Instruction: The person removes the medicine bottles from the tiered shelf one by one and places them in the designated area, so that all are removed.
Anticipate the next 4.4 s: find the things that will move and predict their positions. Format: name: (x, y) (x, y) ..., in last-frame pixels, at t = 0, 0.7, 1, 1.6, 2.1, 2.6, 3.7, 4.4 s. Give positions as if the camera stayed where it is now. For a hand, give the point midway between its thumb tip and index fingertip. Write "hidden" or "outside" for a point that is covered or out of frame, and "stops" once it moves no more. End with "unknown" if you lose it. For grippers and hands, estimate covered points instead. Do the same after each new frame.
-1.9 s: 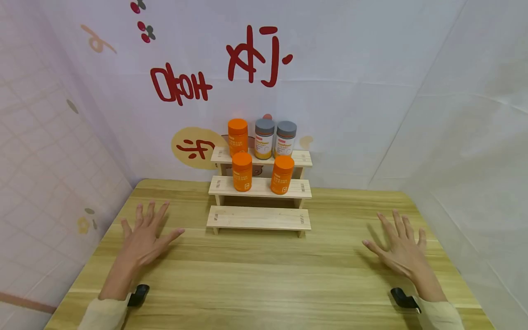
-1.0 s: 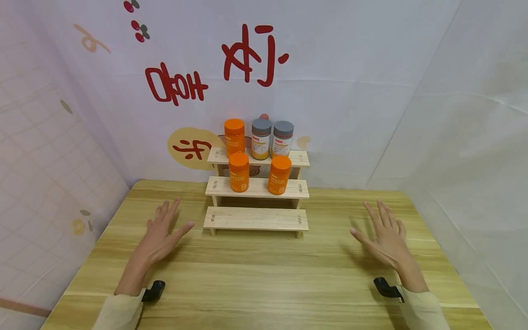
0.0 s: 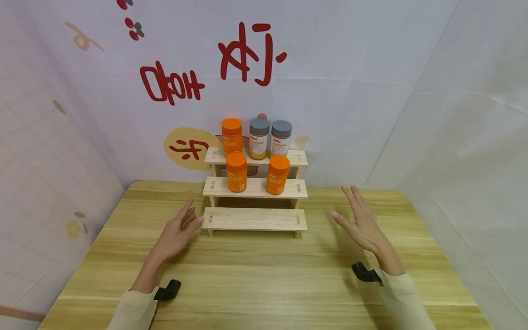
left hand: (194, 209) (199, 212) (202, 213) stops
right hand: (340, 202) (326, 187) (321, 184) (315, 173) (310, 161) (304, 149) (279, 135) (278, 136)

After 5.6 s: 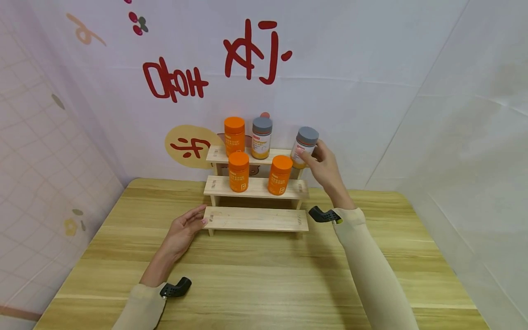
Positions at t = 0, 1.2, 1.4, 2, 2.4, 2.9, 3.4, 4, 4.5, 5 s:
gray-capped medicine bottle: (304, 148) (325, 157) (329, 161) (333, 174) (335, 182) (340, 189) (338, 195) stops
right hand: (301, 143) (324, 154) (328, 157) (333, 171) (335, 178) (339, 185) (340, 191) (343, 192) (351, 187) (355, 181)

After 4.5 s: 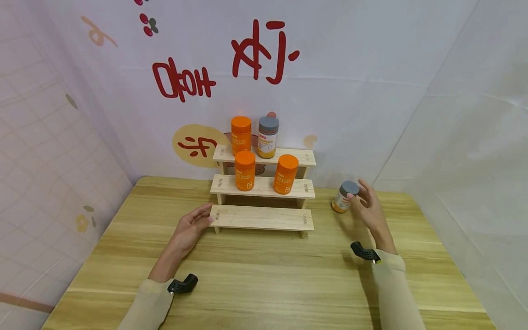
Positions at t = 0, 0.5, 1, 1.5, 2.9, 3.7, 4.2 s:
right hand: (357, 187) (361, 181) (353, 175) (341, 167) (303, 138) (280, 129) (270, 132)

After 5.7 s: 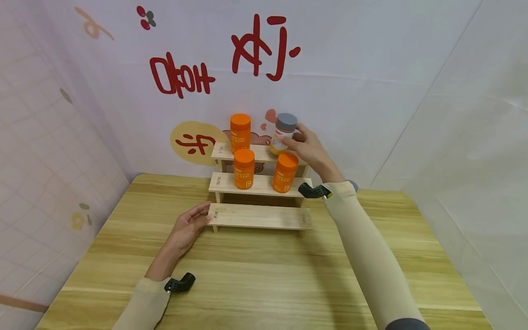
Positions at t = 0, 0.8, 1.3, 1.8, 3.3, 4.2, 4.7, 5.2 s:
gray-capped medicine bottle: (282, 134) (297, 139) (305, 143) (313, 146) (350, 167) (379, 176) (379, 186) (374, 193)
right hand: (281, 130) (295, 134) (304, 139) (313, 142) (352, 163) (382, 174) (383, 183) (377, 190)

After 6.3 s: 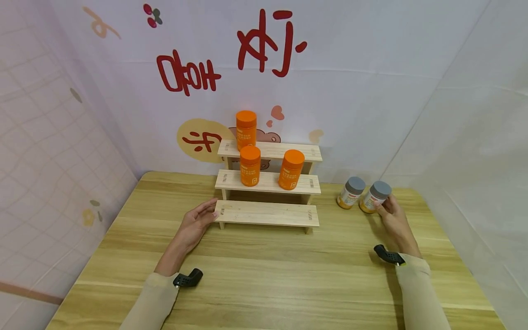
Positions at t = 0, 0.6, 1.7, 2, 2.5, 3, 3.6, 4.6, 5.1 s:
right hand: (381, 193) (387, 192) (396, 183) (392, 181) (374, 176) (355, 170) (332, 164) (298, 143) (283, 132)

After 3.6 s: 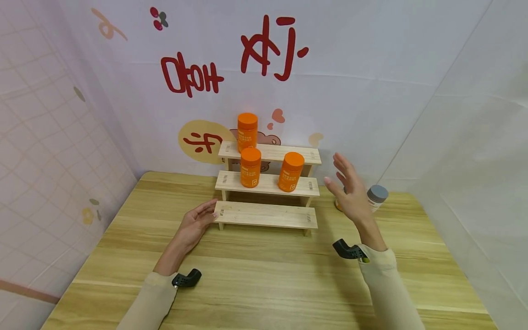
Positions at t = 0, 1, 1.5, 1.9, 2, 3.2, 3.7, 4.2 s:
right hand: (331, 167) (299, 146) (284, 134) (272, 128) (270, 127) (243, 130) (243, 128) (247, 122)

